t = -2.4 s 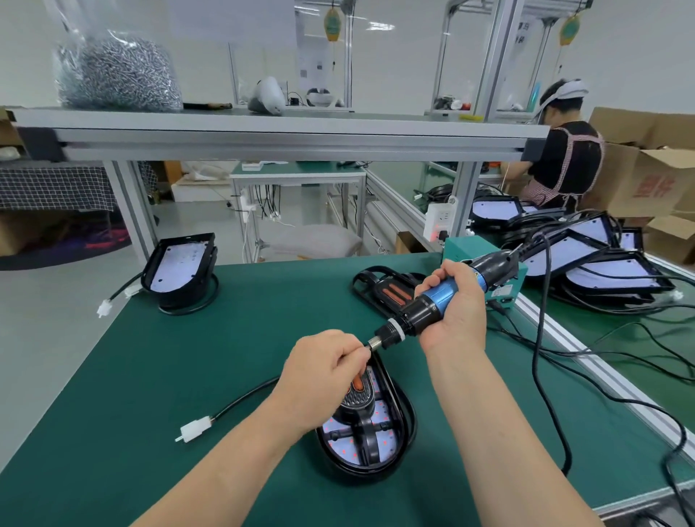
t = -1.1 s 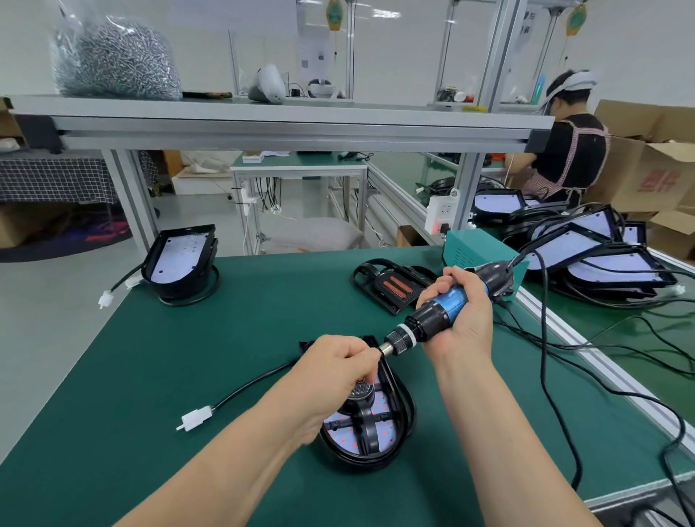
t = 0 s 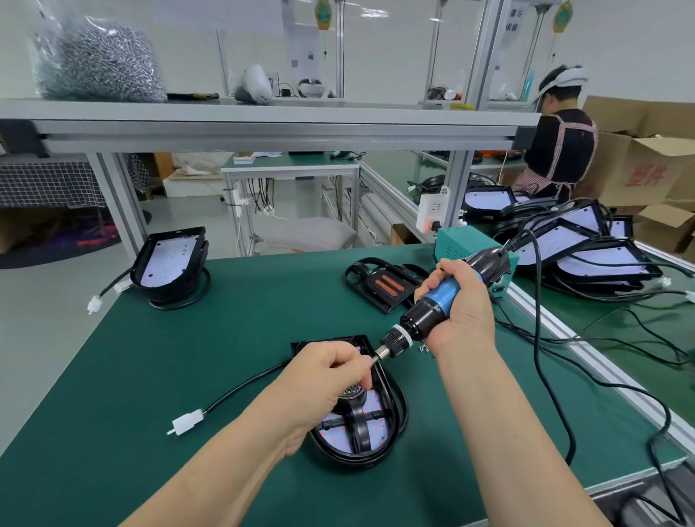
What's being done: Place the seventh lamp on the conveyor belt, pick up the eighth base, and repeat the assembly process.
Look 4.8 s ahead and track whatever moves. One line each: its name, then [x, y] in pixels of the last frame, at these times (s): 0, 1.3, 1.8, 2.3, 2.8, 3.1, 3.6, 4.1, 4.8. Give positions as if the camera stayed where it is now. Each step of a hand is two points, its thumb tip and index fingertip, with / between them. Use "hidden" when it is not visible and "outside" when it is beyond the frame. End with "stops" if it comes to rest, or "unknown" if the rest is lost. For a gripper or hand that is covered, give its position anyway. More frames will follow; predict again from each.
blue and black electric screwdriver: [443, 297] [443, 301] [448, 305] [479, 296] [472, 323] [477, 320] [479, 327] [486, 328] [484, 302]
small silver screw: hidden hidden hidden hidden [345, 396] [347, 391] [355, 394] [357, 381] [387, 386]
left hand: [372, 357]/[362, 388] [383, 356]/[364, 388] [400, 364]/[369, 386] [341, 395]/[357, 386] [350, 386]/[352, 388] [347, 402]/[358, 392] [351, 406]/[359, 397] [355, 383]/[364, 376] [314, 365]/[270, 355]
right hand: [430, 263]/[441, 268] [428, 264]/[435, 269] [434, 270]/[446, 275] [475, 253]/[484, 261] [470, 272]/[479, 279] [480, 269]/[483, 281] [480, 273]/[483, 284] [484, 281]/[494, 291] [475, 257]/[490, 263]

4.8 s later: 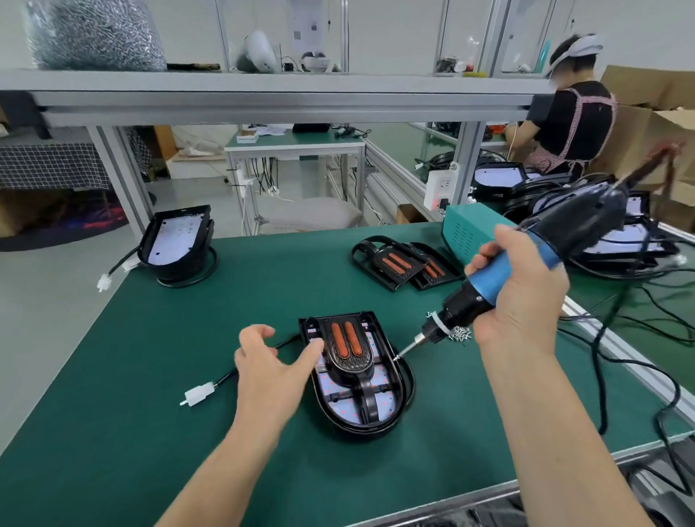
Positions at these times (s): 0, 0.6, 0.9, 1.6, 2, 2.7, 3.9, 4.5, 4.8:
blue and black electric screwdriver: [496, 276] [435, 283] [430, 284] [422, 288] [431, 285] [532, 309] [543, 329] [539, 311] [522, 293]
small silver screw: hidden hidden hidden hidden hidden hidden hidden [424, 338] [396, 338]
left hand: [323, 340]/[278, 330] [361, 347]/[317, 322] [359, 345]/[314, 318] [361, 346]/[318, 318] [363, 347]/[318, 320] [358, 344]/[302, 312] [426, 324]/[429, 323] [419, 345]/[423, 335] [392, 349]/[395, 337]
right hand: [488, 230]/[504, 236] [412, 252]/[423, 252] [404, 255]/[416, 255] [391, 269]/[402, 275] [403, 267]/[411, 266] [529, 272]/[536, 281] [547, 294]/[543, 300] [547, 272]/[551, 283] [529, 247]/[534, 259]

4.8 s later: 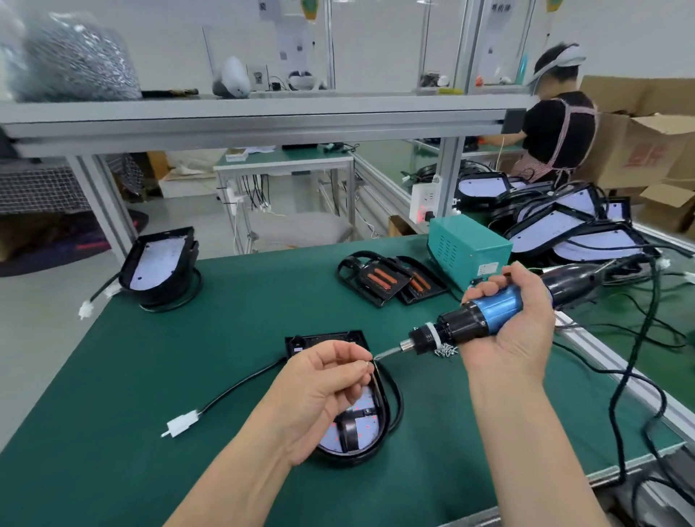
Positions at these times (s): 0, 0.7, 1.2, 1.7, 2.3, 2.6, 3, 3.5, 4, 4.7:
blue and black electric screwdriver: [498, 309] [460, 311] [440, 310] [399, 303] [362, 308] [352, 301] [326, 300] [312, 315] [430, 268] [520, 334]
small silver screw: [372, 361] [336, 375] [319, 376] [316, 400] [310, 414] [306, 416] hidden hidden hidden hidden
left hand: [369, 372]/[371, 360] [337, 381]/[337, 353] [319, 383]/[313, 352] [311, 346]/[302, 379] [335, 361]/[323, 376] [336, 362]/[324, 375] [327, 371]/[314, 375] [326, 376]/[316, 375] [333, 364]/[326, 373] [349, 386]/[330, 381]
right hand: [503, 262]/[508, 274] [457, 268]/[465, 274] [437, 266]/[446, 274] [387, 263]/[397, 269] [339, 274]/[350, 273] [323, 274]/[334, 274] [293, 282]/[307, 282] [277, 303]/[285, 305] [411, 224]/[419, 222] [523, 299]/[523, 306]

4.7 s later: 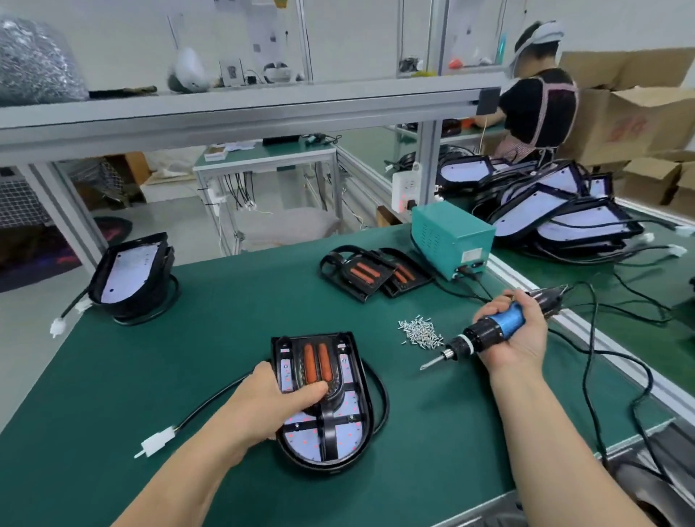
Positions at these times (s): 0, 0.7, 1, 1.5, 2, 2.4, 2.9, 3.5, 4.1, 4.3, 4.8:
blue and black electric screwdriver: [507, 322] [507, 319] [506, 319] [516, 312] [480, 290] [454, 290] [435, 290] [420, 295] [411, 281] [382, 259] [316, 247]
small silver screw: hidden hidden hidden [404, 352] [367, 358] [343, 365] [327, 370] [320, 373] [313, 355] [304, 346] [282, 345]
left hand: [332, 389]/[314, 384] [407, 334]/[396, 330] [390, 336]/[393, 336] [398, 353]/[397, 350] [372, 369]/[369, 357] [345, 378]/[342, 365] [328, 380]/[324, 371] [313, 383]/[317, 368] [285, 364]/[270, 342] [296, 358]/[275, 373] [322, 359]/[312, 372]
right hand: [509, 286]/[508, 292] [510, 284]/[508, 290] [509, 285]/[506, 290] [518, 275]/[516, 283] [479, 245]/[485, 256] [451, 245]/[456, 254] [429, 245]/[436, 252] [412, 252]/[420, 256] [402, 241]/[412, 249] [370, 223]/[383, 228] [293, 225]/[305, 222]

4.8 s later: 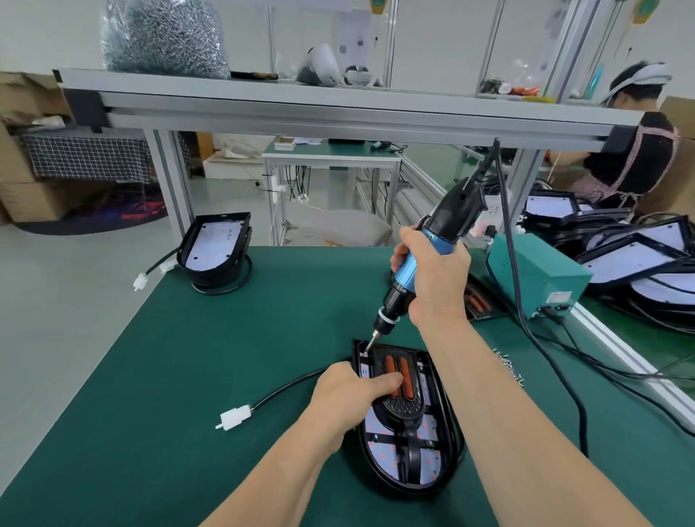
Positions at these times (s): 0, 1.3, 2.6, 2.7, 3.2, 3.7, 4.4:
blue and black electric screwdriver: [419, 260] [437, 263] [477, 269] [484, 268] [432, 294] [460, 282] [496, 285]
small silver screw: [366, 351] [374, 350] hidden hidden hidden [370, 376] [380, 365]
left hand: [406, 375]/[381, 383] [390, 357]/[350, 364] [347, 345]/[352, 345] [351, 347]/[356, 347] [380, 422]/[374, 385] [375, 383]/[362, 361] [383, 373]/[386, 373]
right hand: [400, 233]/[412, 232] [420, 228]/[431, 233] [471, 225]/[485, 232] [478, 225]/[493, 234] [409, 265]/[421, 268] [443, 238]/[455, 242] [492, 234]/[503, 244]

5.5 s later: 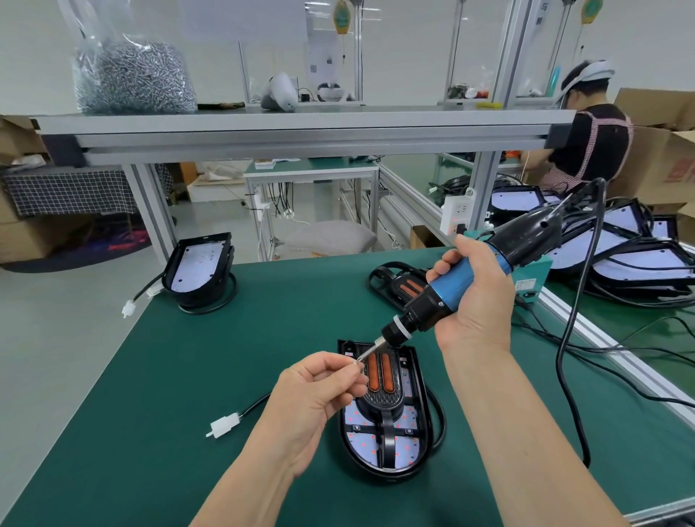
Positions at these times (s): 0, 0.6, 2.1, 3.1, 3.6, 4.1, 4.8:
blue and black electric screwdriver: [456, 283] [460, 283] [399, 258] [388, 262] [380, 266] [380, 267] [451, 262]
small silver screw: [357, 361] [362, 365] [351, 345] [352, 350] [350, 350] hidden hidden
left hand: [361, 371]/[361, 365] [360, 372]/[367, 372] [380, 369]/[376, 377] [377, 370]/[373, 376] [380, 367]/[367, 377] [384, 367]/[371, 376] [380, 365]/[358, 366]
right hand: [448, 239]/[458, 243] [451, 236]/[460, 240] [378, 232]/[390, 233] [365, 241]/[376, 240] [359, 251]/[369, 253] [354, 245]/[362, 248] [440, 224]/[450, 230]

